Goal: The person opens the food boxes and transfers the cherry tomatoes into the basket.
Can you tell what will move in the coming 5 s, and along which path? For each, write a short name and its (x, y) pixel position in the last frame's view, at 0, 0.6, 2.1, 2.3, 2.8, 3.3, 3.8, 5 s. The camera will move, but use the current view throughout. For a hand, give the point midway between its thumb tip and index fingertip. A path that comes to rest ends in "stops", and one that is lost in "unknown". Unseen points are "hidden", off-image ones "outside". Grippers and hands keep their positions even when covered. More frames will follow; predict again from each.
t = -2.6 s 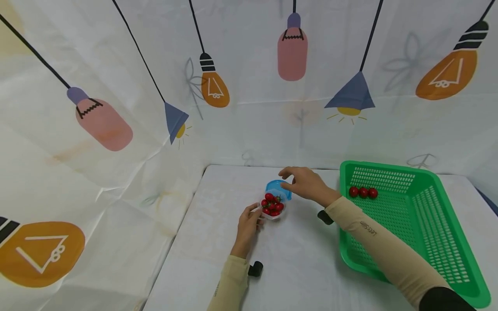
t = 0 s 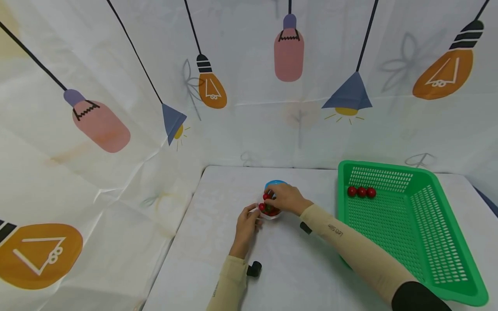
red cherry tomato: (266, 197) (270, 187) (343, 164) (352, 168) (370, 175) (380, 186) (379, 192) hidden
right hand: (266, 200) (270, 190) (345, 166) (355, 168) (374, 177) (384, 190) (385, 194) (361, 177)

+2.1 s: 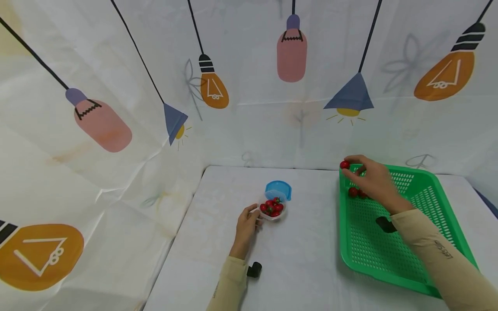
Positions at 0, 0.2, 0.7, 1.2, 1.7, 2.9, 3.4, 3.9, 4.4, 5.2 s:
red cherry tomato: (345, 165) (354, 168) (371, 175) (381, 187) (381, 193) hidden hidden (380, 197) stops
right hand: (347, 167) (357, 169) (375, 177) (385, 191) (386, 195) (362, 178) (342, 176) (317, 182) (296, 184) (272, 205)

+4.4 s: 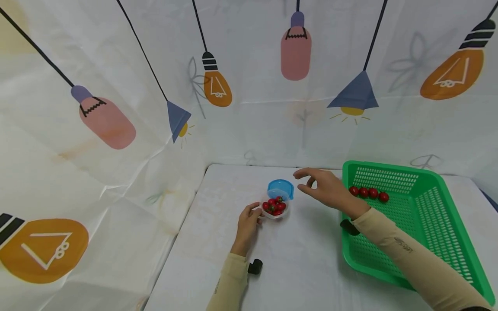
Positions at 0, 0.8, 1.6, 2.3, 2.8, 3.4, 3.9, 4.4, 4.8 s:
red cherry tomato: hidden hidden hidden hidden (272, 205) (274, 197) (280, 184) (297, 174) (320, 164)
right hand: (298, 183) (275, 204) (272, 209) (272, 211) (270, 210) (270, 202) (279, 188) (296, 177) (320, 166)

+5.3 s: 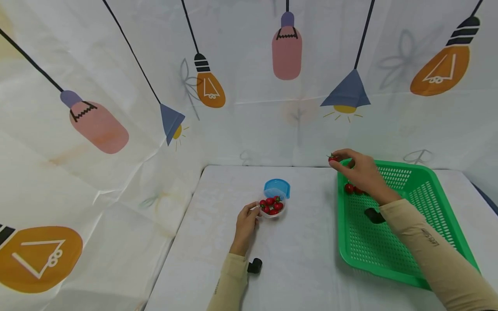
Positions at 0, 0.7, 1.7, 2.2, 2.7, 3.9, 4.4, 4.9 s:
red cherry tomato: (333, 160) (365, 166) (388, 185) (387, 192) stops
right hand: (335, 160) (369, 167) (393, 187) (395, 191) (388, 185) (328, 171) (300, 171) (279, 183)

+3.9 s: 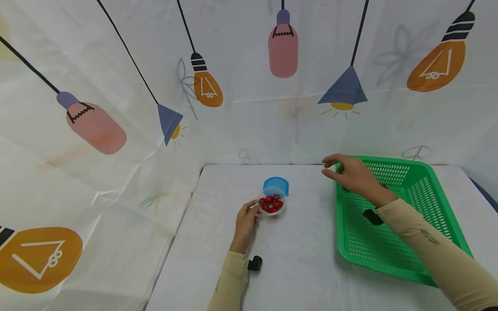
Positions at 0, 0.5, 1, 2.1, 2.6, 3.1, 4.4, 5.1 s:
red cherry tomato: hidden hidden hidden hidden (264, 199) (264, 200) (275, 193) (294, 180)
right hand: (326, 169) (298, 169) (277, 181) (263, 201) (262, 203) (262, 203) (273, 197) (293, 183)

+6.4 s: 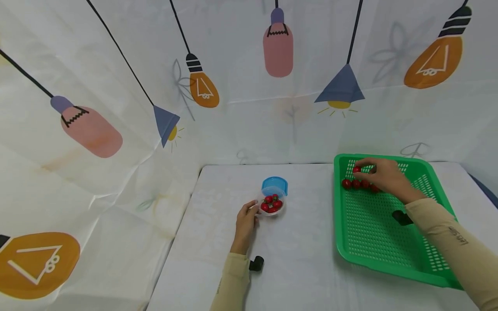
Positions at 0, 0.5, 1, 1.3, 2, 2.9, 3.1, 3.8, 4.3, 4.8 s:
red cherry tomato: (356, 171) (383, 177) (391, 184) (390, 188) hidden (391, 189) stops
right hand: (358, 172) (386, 178) (395, 185) (395, 188) (389, 183) (329, 169) (315, 171) (282, 190) (276, 198) (275, 201)

